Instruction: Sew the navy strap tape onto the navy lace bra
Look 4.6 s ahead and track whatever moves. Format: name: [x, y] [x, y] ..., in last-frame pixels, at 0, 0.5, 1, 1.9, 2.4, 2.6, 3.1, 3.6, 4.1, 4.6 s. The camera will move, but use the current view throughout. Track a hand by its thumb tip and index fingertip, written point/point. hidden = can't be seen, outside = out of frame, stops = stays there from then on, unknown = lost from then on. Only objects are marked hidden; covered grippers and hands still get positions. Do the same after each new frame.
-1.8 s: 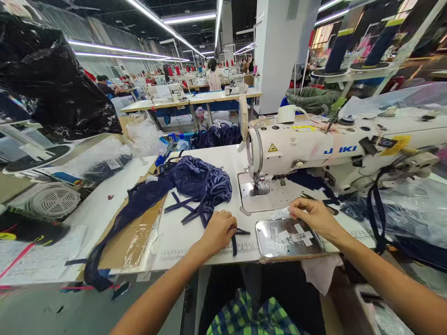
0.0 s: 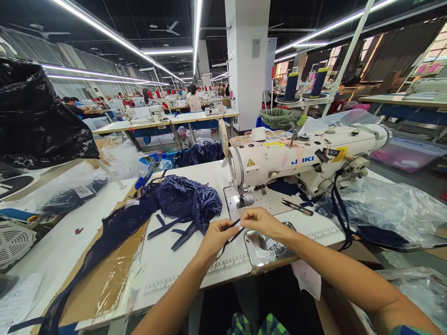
short navy strap tape piece: hidden hidden [276, 183] [258, 203] [254, 205] [249, 208] [246, 209] [247, 209] [243, 212] [242, 201]
left hand: [242, 229]/[239, 232] [238, 219]/[236, 224] [246, 209]/[245, 214] [245, 213]/[244, 216] [243, 213]/[242, 218] [243, 213]/[243, 215] [244, 212]/[244, 213] [244, 214]/[243, 215] [242, 221]/[238, 217] [244, 223]/[245, 207]
right hand: [239, 224]/[244, 227] [263, 208]/[262, 206] [282, 189]/[279, 190] [264, 209]/[262, 205] [256, 206]/[257, 209] [251, 206]/[252, 209] [249, 206]/[251, 210] [249, 208]/[248, 210] [253, 215]/[249, 216] [255, 207]/[246, 206]

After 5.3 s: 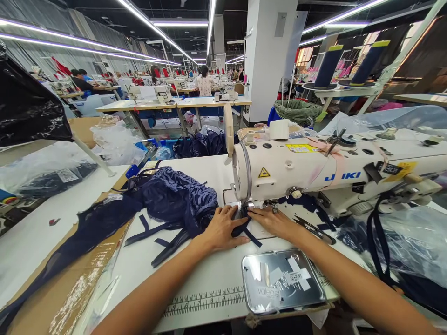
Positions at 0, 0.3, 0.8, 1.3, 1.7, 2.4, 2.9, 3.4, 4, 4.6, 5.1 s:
short navy strap tape piece: [243, 212] [242, 212] [243, 210] [245, 210] [244, 215] [246, 211] [247, 210] [246, 210] [246, 212] [254, 213] [251, 214]
left hand: [248, 242]/[248, 218] [250, 240]/[248, 217] [252, 237]/[248, 215] [247, 232]/[247, 218] [221, 211]/[229, 210] [242, 219]/[243, 221] [235, 224]/[245, 220] [231, 224]/[244, 218] [237, 218]/[238, 214] [235, 211]/[238, 209] [235, 212]/[238, 209]
right hand: [262, 217]/[247, 214] [261, 217]/[246, 213] [260, 214]/[247, 211] [259, 213]/[247, 209] [251, 226]/[245, 216] [253, 220]/[246, 219] [255, 221]/[247, 219] [252, 222]/[246, 216] [253, 214]/[249, 207] [267, 220]/[261, 221] [263, 225]/[256, 227]

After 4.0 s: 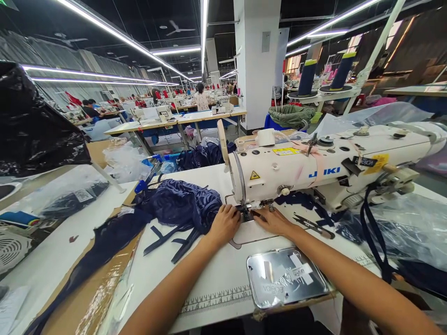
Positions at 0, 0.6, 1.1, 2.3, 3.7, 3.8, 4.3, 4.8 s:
navy lace bra: [187, 206] [190, 203] [190, 202] [190, 200] [177, 214] [180, 214] stops
short navy strap tape piece: [247, 214] [253, 215] [251, 217] [248, 214] [261, 210] stops
left hand: [240, 220]/[240, 217] [237, 215]/[240, 212] [238, 215]/[241, 212] [238, 211]/[240, 208] [214, 287]/[215, 288] [216, 294]/[218, 297] [188, 261]/[197, 259] [209, 271]/[212, 272]
right hand: [255, 216]/[250, 210] [268, 220]/[263, 222] [265, 225]/[259, 228] [261, 222]/[256, 222] [227, 245]/[219, 229] [222, 227]/[219, 212] [235, 226]/[231, 214] [223, 232]/[218, 225]

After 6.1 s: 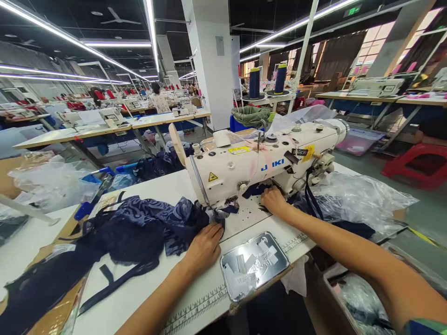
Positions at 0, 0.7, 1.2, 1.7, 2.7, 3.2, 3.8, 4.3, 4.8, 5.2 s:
short navy strap tape piece: [264, 195] [248, 202] [233, 221] [225, 229] [220, 222] [220, 226] [221, 220] [221, 219] stops
left hand: [216, 243]/[224, 231] [218, 242]/[224, 236] [214, 240]/[221, 235] [220, 248]/[227, 241] [221, 245]/[224, 242] [218, 245]/[226, 236] [220, 237]/[226, 228] [221, 234]/[226, 225] [221, 232]/[224, 223] [213, 234]/[221, 227]
right hand: [267, 199]/[266, 200] [255, 210]/[253, 211] [236, 222]/[233, 222] [228, 222]/[225, 224] [225, 221]/[226, 225] [227, 227]/[223, 228] [232, 218]/[221, 218] [234, 217]/[220, 218] [232, 217]/[219, 216] [229, 221]/[221, 219]

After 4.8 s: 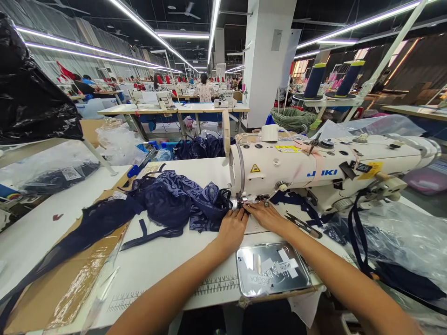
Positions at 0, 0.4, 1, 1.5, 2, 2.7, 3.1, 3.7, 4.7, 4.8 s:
short navy strap tape piece: [244, 208] [241, 209] [240, 210] [244, 213] [244, 213] [242, 214] [238, 220] stops
left hand: [241, 222]/[245, 215] [233, 221]/[242, 218] [234, 224]/[241, 220] [243, 224]/[240, 224] [244, 225]/[240, 225] [244, 227]/[240, 227] [126, 203]/[116, 195] [127, 212]/[132, 213] [133, 210]/[138, 204] [154, 215]/[154, 208]
right hand: [255, 212]/[242, 207] [251, 215]/[243, 210] [250, 218]/[241, 218] [250, 227]/[244, 222] [250, 230]/[245, 222] [248, 232]/[244, 224] [249, 231]/[243, 224] [249, 230]/[243, 227] [248, 227]/[242, 223] [249, 227]/[242, 223]

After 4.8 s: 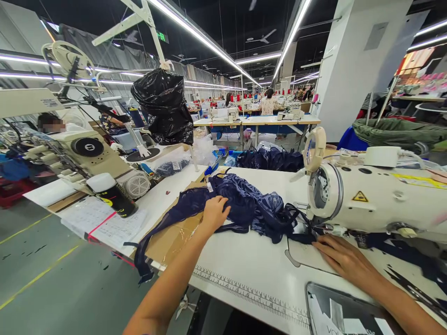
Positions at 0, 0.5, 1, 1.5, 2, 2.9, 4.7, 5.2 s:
navy lace bra: [249, 204] [254, 198] [253, 197] [253, 195] [252, 195] [252, 194] [248, 195] [251, 199]
short navy strap tape piece: [310, 238] [309, 233] [314, 229] [314, 227] [313, 226] [314, 229] [310, 233] hidden
left hand: [228, 206]/[228, 201] [281, 231]/[286, 227] [300, 241]/[313, 241] [298, 237]/[312, 236] [297, 234]/[311, 234] [300, 227]/[303, 225] [303, 227]/[307, 221] [250, 220]/[252, 213]
right hand: [325, 255]/[313, 247] [325, 245]/[315, 242] [324, 243]/[315, 240] [323, 242]/[315, 237] [321, 242]/[314, 235] unknown

